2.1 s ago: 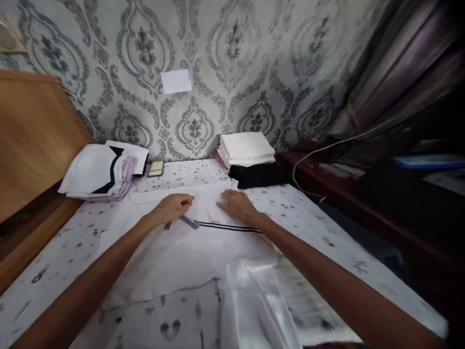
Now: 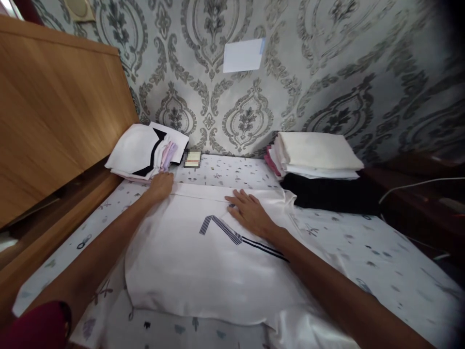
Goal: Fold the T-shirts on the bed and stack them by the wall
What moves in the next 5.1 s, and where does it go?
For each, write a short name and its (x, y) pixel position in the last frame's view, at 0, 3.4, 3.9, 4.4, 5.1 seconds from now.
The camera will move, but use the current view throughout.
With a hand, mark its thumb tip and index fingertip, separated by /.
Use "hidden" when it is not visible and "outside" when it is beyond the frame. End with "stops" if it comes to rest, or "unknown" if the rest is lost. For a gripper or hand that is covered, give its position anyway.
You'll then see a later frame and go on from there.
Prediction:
white T-shirt with dark stripes: (227, 246) (227, 248) (225, 257) (225, 256) (227, 233)
left hand: (169, 180)/(171, 181) (141, 216)/(142, 212) (160, 256)/(165, 231) (140, 295)/(155, 280) (161, 233)/(159, 235)

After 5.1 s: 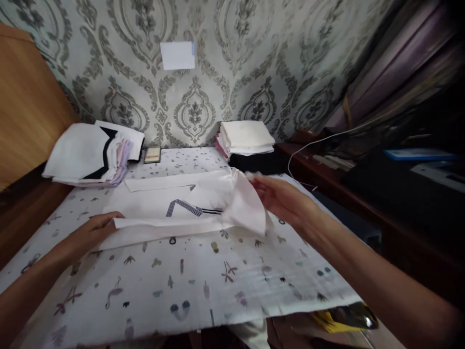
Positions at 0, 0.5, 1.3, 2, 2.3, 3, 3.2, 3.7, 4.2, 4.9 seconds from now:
white T-shirt with dark stripes: (190, 207) (188, 207) (187, 207) (185, 208) (187, 205) (184, 206) (185, 206) (180, 209) (181, 209) (183, 203)
left hand: (126, 219)/(127, 225) (125, 215)/(121, 218) (219, 179)/(216, 180) (218, 175)/(211, 177) (222, 172)/(219, 174) (222, 172)/(222, 173) (227, 173)/(224, 174) (215, 166)/(210, 171) (192, 183)/(193, 181) (234, 194)/(236, 198)
right hand: (252, 176)/(254, 183) (261, 200)/(259, 200) (269, 204)/(261, 192) (268, 206)/(259, 195) (268, 208)/(257, 207) (266, 209)/(256, 209) (266, 209)/(255, 209) (250, 192)/(243, 196) (219, 181)/(215, 178) (266, 202)/(265, 206)

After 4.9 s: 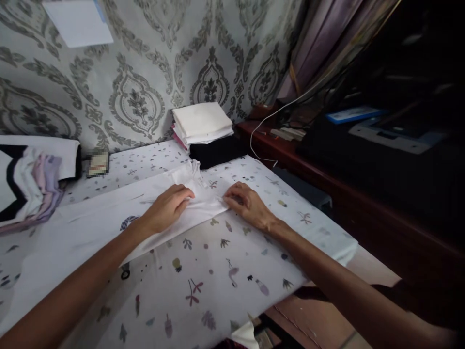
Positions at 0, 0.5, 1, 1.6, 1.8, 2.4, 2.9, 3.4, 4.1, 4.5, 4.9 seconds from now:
white T-shirt with dark stripes: (139, 219) (142, 222) (142, 220) (139, 218) (140, 219) (141, 219) (147, 221) (150, 221) (152, 218) stops
left hand: (188, 199)/(194, 201) (197, 216)/(209, 210) (215, 223)/(222, 209) (216, 225)/(223, 210) (216, 225)/(222, 210) (191, 177)/(192, 174) (193, 181)/(195, 178) (193, 182)/(194, 176) (90, 208)/(83, 199) (59, 209)/(67, 200) (54, 264)/(64, 242)
right hand: (223, 198)/(225, 201) (228, 206)/(234, 210) (230, 202)/(228, 200) (229, 202)/(216, 200) (229, 202)/(217, 202) (204, 169)/(200, 171) (196, 165)/(190, 164) (195, 164)/(190, 163) (177, 182)/(177, 173) (146, 207)/(142, 199) (68, 304)/(60, 284)

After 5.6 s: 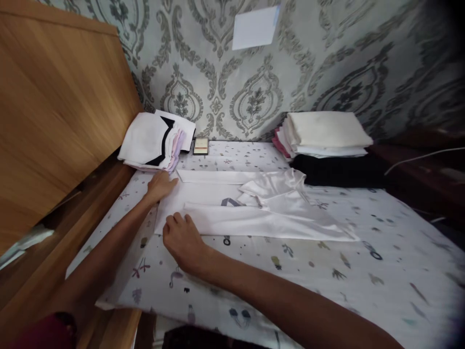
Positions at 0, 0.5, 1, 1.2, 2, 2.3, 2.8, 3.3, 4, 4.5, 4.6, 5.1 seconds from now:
white T-shirt with dark stripes: (240, 206) (240, 205) (239, 202) (242, 201) (251, 203) (252, 203) (260, 204) (258, 202) (259, 205) stops
left hand: (177, 178)/(170, 179) (181, 175)/(174, 174) (183, 170)/(183, 165) (196, 162)/(200, 160) (233, 176)/(234, 174) (234, 172)/(232, 172) (229, 207)/(226, 207) (207, 231)/(208, 222) (200, 237)/(195, 244) (197, 238)/(197, 241) (198, 239)/(198, 241) (217, 219)/(213, 221)
right hand: (173, 241)/(167, 232) (170, 230)/(166, 228) (186, 221)/(178, 215) (205, 221)/(200, 216) (243, 228)/(237, 224) (248, 227)/(246, 224) (245, 229)/(244, 224) (244, 222)/(245, 221) (241, 224)/(247, 226) (240, 231)/(243, 224) (239, 229)/(243, 224) (236, 229)/(236, 229)

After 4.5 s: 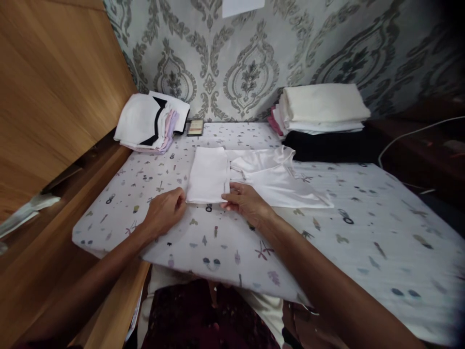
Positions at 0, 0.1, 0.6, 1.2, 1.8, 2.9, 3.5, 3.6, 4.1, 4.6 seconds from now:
left hand: (181, 202)/(181, 204) (181, 202)/(181, 204) (199, 185)/(195, 187) (196, 183)/(193, 185) (196, 185)/(193, 187) (201, 204)/(201, 202) (200, 146)/(200, 147) (204, 146)/(202, 147) stops
right hand: (219, 196)/(222, 190) (218, 194)/(222, 189) (215, 193)/(214, 192) (189, 211)/(185, 200) (202, 208)/(194, 199) (218, 212)/(202, 212) (216, 157)/(215, 150) (214, 158)/(216, 150) (215, 158)/(217, 149) (223, 152)/(221, 145)

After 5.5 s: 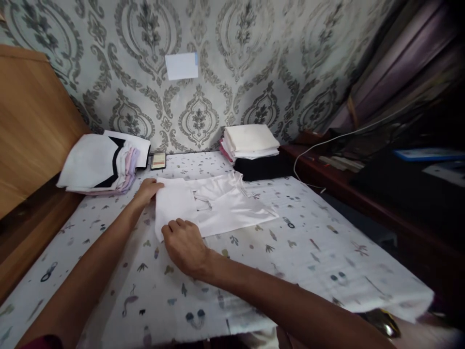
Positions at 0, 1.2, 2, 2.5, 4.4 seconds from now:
white T-shirt with dark stripes: (209, 206) (195, 215) (195, 219) (197, 216) (212, 207)
left hand: (164, 186)/(161, 186) (162, 191)/(166, 187) (163, 235)/(155, 238) (167, 245)/(163, 247) (163, 179)/(155, 176)
right hand: (169, 236)/(165, 237) (186, 235)/(183, 237) (185, 238)/(180, 233) (173, 238)/(172, 240) (182, 229)/(172, 219)

